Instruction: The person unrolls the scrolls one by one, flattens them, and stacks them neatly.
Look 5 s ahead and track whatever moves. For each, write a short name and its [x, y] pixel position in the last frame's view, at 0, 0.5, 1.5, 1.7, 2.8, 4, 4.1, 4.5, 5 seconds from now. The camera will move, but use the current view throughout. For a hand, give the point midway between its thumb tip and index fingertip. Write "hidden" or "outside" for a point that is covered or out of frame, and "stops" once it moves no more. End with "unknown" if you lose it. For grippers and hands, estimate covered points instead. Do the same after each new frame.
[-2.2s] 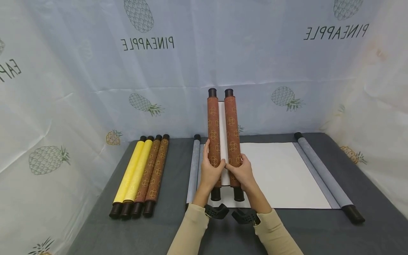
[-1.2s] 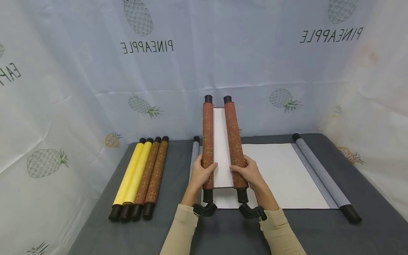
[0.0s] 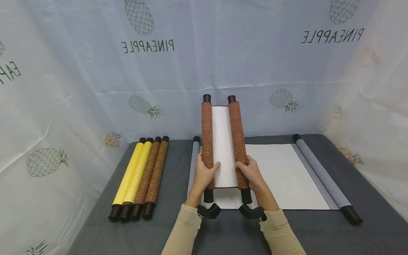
left hand: [212, 156] [211, 159] [209, 160] [206, 158] [205, 158] [202, 159] [199, 157] stops
right hand: [238, 161] [238, 161] [243, 163] [243, 162] [245, 162] [250, 159] stops

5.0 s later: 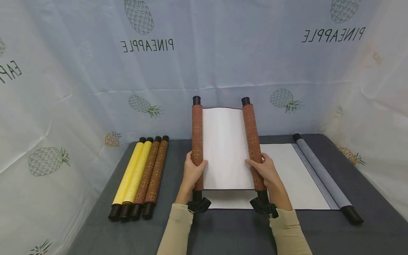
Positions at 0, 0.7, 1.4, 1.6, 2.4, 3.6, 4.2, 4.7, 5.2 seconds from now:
left hand: [200, 156] [200, 157] [198, 159] [196, 158] [192, 155] [189, 159] [185, 158] stops
right hand: [252, 158] [257, 162] [259, 160] [261, 160] [265, 160] [267, 161] [265, 163] [268, 161] [270, 160]

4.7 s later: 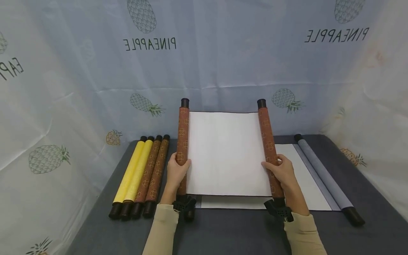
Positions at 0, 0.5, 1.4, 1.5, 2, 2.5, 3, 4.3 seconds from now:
left hand: [184, 157] [184, 159] [183, 158] [184, 158] [178, 158] [179, 158] [174, 154] [177, 156]
right hand: [270, 161] [272, 160] [272, 162] [273, 162] [275, 160] [279, 160] [283, 158] [287, 161]

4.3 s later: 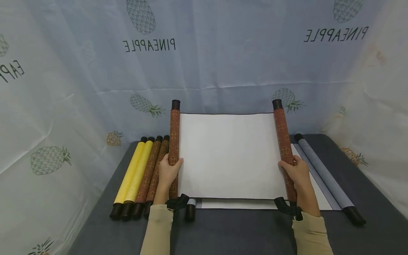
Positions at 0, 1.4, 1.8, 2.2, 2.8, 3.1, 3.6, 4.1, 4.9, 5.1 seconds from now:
left hand: [177, 157] [170, 152] [169, 155] [167, 157] [169, 157] [166, 156] [163, 154] [166, 152] [163, 156] [162, 156]
right hand: [287, 161] [295, 156] [294, 159] [296, 161] [301, 159] [300, 158] [303, 157] [303, 161] stops

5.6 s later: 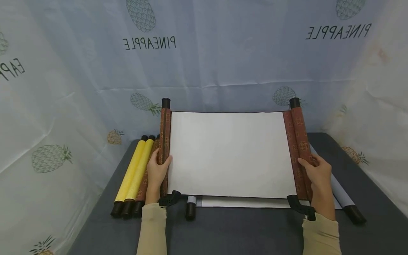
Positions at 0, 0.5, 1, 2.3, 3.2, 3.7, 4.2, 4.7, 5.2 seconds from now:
reddish-brown patterned scroll: [229, 154] [232, 153] [234, 154] [237, 158] [242, 168] [244, 172] stops
left hand: [163, 153] [162, 151] [162, 149] [166, 154] [176, 164] [178, 168] [177, 168] [179, 170] [179, 174]
right hand: [311, 156] [314, 157] [315, 156] [320, 155] [319, 167] [318, 173] stops

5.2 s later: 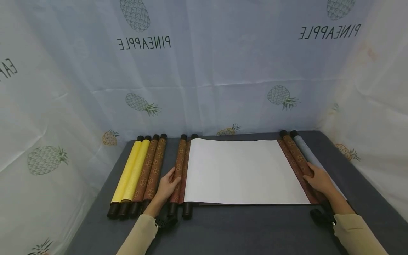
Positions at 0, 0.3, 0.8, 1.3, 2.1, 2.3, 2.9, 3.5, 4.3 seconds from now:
brown patterned scroll: [150, 171] [150, 171] [150, 171] [150, 171] [150, 171] [150, 171] [150, 171] [153, 169] [161, 172]
left hand: [176, 174] [175, 176] [176, 176] [166, 176] [138, 180] [141, 179] [144, 180] [142, 176] [155, 179]
right hand: [311, 171] [312, 170] [312, 170] [289, 166] [196, 184] [170, 191] [149, 202] [154, 190] [164, 192]

